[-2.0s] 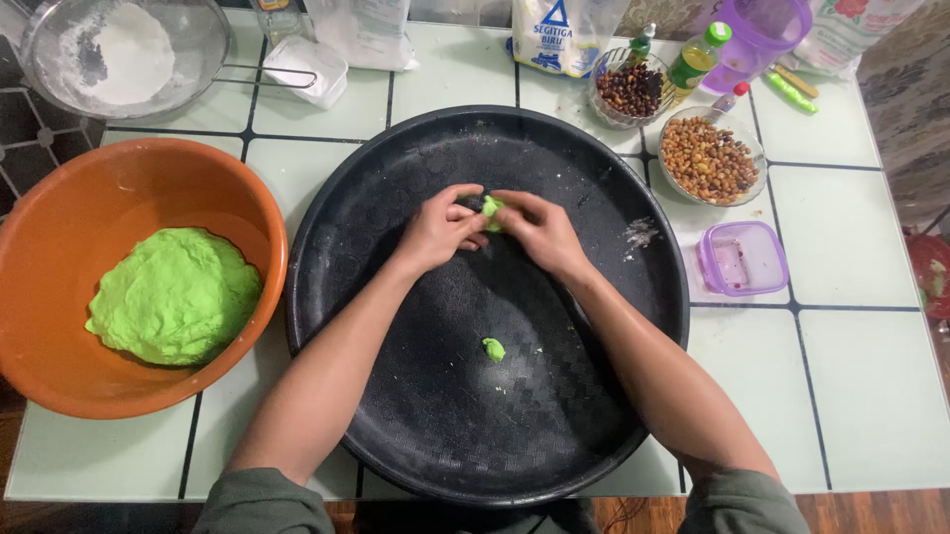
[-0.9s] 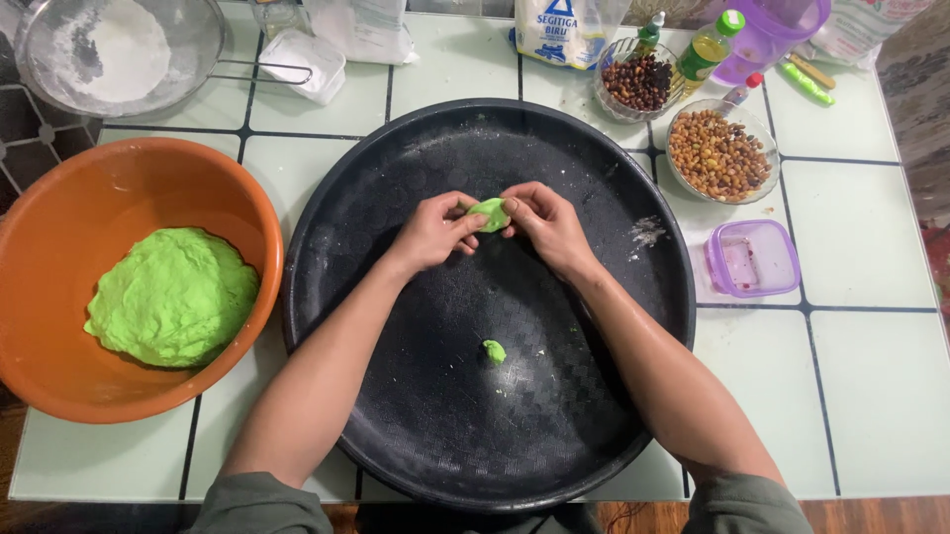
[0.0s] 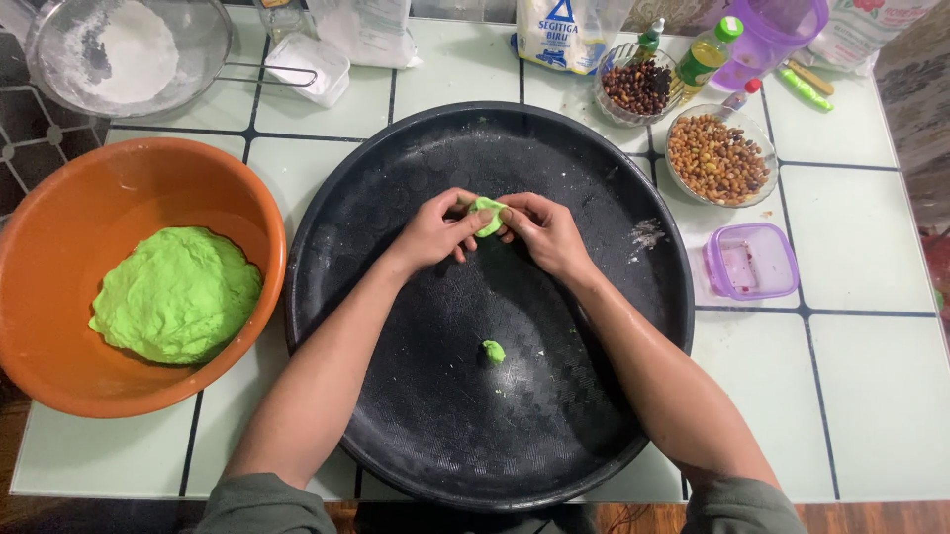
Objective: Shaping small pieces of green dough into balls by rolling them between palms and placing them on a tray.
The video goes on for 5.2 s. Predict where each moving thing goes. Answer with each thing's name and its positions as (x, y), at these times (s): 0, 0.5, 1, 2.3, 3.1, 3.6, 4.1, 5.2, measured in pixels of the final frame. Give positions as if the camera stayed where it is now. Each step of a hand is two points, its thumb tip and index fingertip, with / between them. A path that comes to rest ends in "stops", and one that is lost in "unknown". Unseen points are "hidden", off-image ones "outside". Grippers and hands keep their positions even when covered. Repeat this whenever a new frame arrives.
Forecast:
left hand: (490, 214)/(485, 206) (469, 188)/(480, 198) (477, 202)/(484, 208) (490, 218)/(487, 211) (480, 210)/(480, 212) (489, 232)/(488, 196) (478, 209)/(478, 191) (477, 213)/(481, 208)

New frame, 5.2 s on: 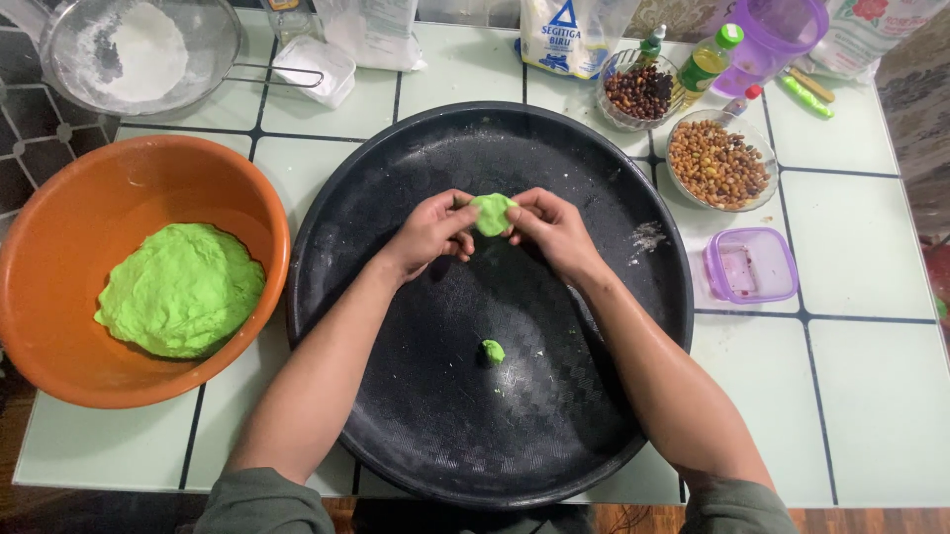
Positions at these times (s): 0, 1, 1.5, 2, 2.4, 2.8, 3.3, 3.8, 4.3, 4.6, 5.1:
small piece of green dough: (493, 214) (497, 216) (501, 230) (494, 223) (502, 180) (466, 220) (449, 223) (477, 257) hidden hidden hidden
left hand: (478, 213)/(482, 208) (489, 224)/(484, 214) (494, 225)/(495, 218) (480, 208)/(485, 214) (449, 171)/(489, 184) (435, 181)/(495, 176) (388, 182)/(502, 155) (428, 190)/(506, 165) (449, 292)/(500, 179) (492, 333)/(494, 152) (469, 188)/(547, 154)
right hand: (505, 213)/(503, 206) (515, 208)/(510, 196) (506, 219)/(506, 195) (512, 216)/(506, 209) (506, 205)/(493, 184) (489, 245)/(470, 199) (478, 269)/(443, 227) (471, 288)/(474, 208) (439, 341)/(455, 219) (470, 321)/(470, 209) (447, 311)/(454, 212)

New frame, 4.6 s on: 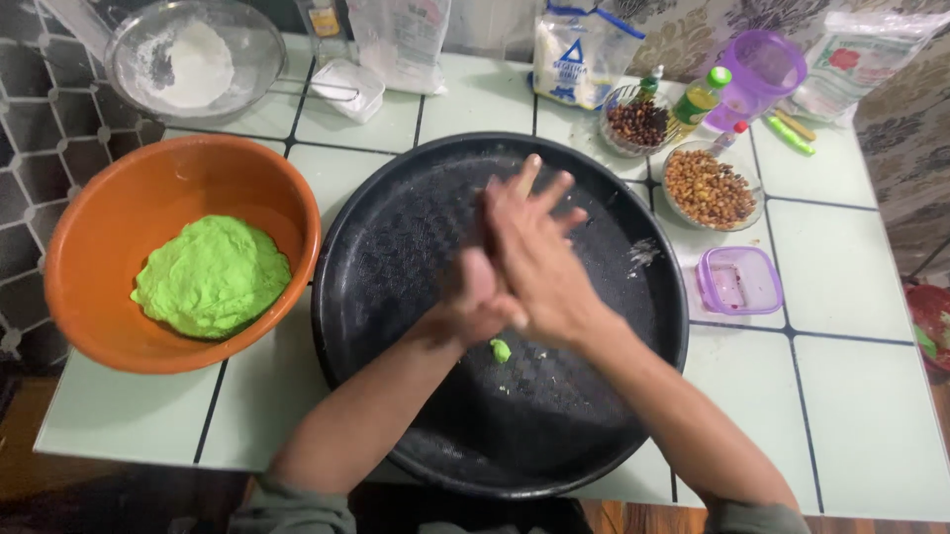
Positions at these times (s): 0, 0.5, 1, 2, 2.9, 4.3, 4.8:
left hand: (509, 311)/(515, 158) (490, 190)/(560, 165) (478, 186)/(563, 175) (464, 193)/(542, 181) (488, 228)/(544, 184) (532, 286)/(531, 259) (526, 279)/(521, 259)
right hand: (488, 304)/(493, 205) (469, 292)/(480, 205) (449, 341)/(454, 252) (496, 262)/(510, 193) (488, 316)/(497, 213) (537, 277)/(544, 256) (537, 273)/(533, 250)

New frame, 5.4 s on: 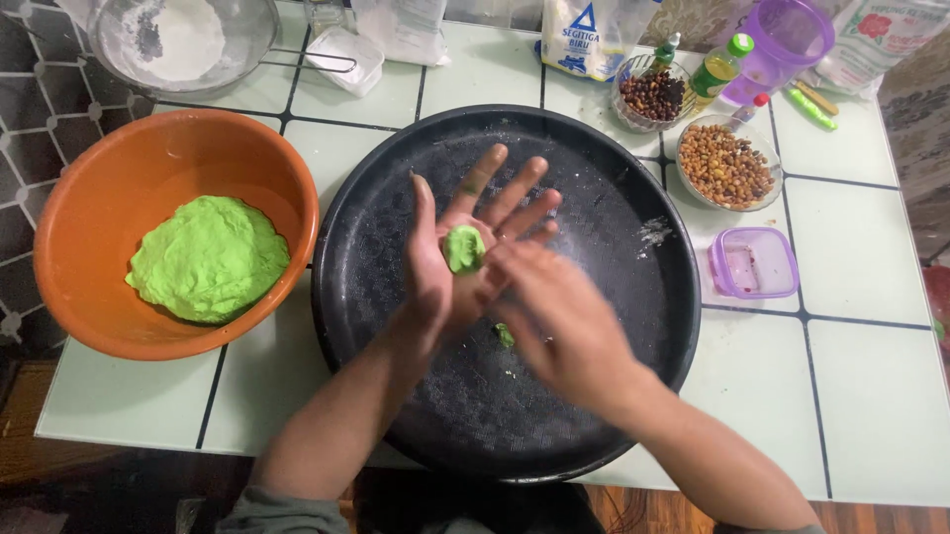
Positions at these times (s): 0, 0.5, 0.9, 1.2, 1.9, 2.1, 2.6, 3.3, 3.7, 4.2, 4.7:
left hand: (409, 176)/(500, 147) (517, 241)/(572, 200) (472, 296)/(488, 181) (454, 196)/(546, 167) (456, 196)/(537, 169) (473, 194)/(555, 175) (453, 193)/(544, 165) (395, 211)/(495, 172) (396, 213)/(479, 181) (431, 208)/(511, 178) (443, 198)/(523, 173)
right hand: (491, 309)/(495, 255) (474, 341)/(448, 234) (453, 364)/(448, 242) (475, 334)/(464, 209) (473, 318)/(485, 192) (452, 373)/(466, 251) (477, 298)/(483, 207) (453, 357)/(424, 307) (480, 352)/(431, 306) (461, 298)/(457, 229) (464, 317)/(435, 267)

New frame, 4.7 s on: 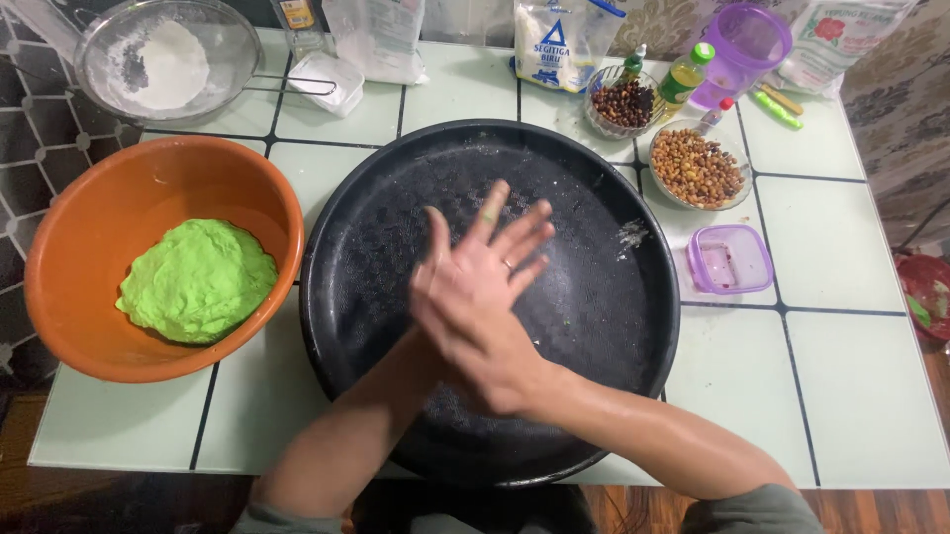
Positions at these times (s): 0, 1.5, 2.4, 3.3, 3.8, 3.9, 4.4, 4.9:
left hand: (424, 209)/(500, 182) (434, 206)/(522, 175) (472, 230)/(535, 206) (387, 223)/(456, 162) (461, 220)/(532, 193) (453, 206)/(534, 174) (450, 225)/(527, 186) (504, 229)/(555, 216)
right hand: (447, 323)/(418, 276) (449, 330)/(434, 282) (456, 284)/(451, 218) (427, 322)/(411, 267) (470, 296)/(458, 231) (457, 334)/(445, 281) (484, 303)/(471, 243) (456, 317)/(449, 263)

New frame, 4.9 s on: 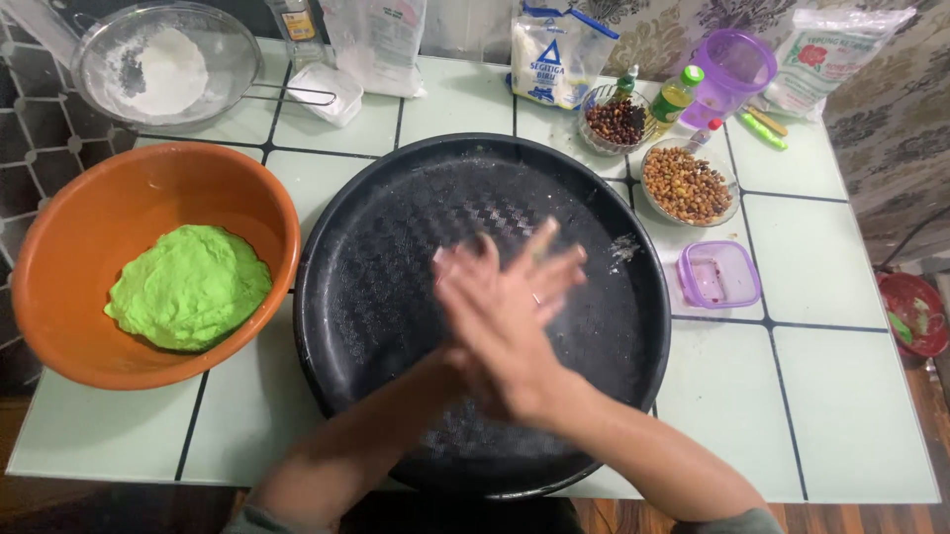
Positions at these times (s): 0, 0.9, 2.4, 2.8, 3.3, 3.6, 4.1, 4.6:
small piece of green dough: hidden hidden (537, 273) (534, 278) (511, 291) (498, 298) (476, 309) (465, 315)
left hand: (497, 241)/(548, 229) (436, 238)/(518, 208) (448, 251)/(548, 244) (461, 259)/(547, 246) (436, 226)/(527, 214) (423, 218)/(514, 199) (408, 233)/(500, 202) (399, 231)/(485, 201)
right hand: (450, 328)/(444, 274) (479, 292)/(470, 220) (552, 235)/(545, 176) (539, 253)/(532, 189) (445, 323)/(443, 264) (446, 319)/(439, 250) (499, 304)/(490, 226) (517, 279)/(489, 218)

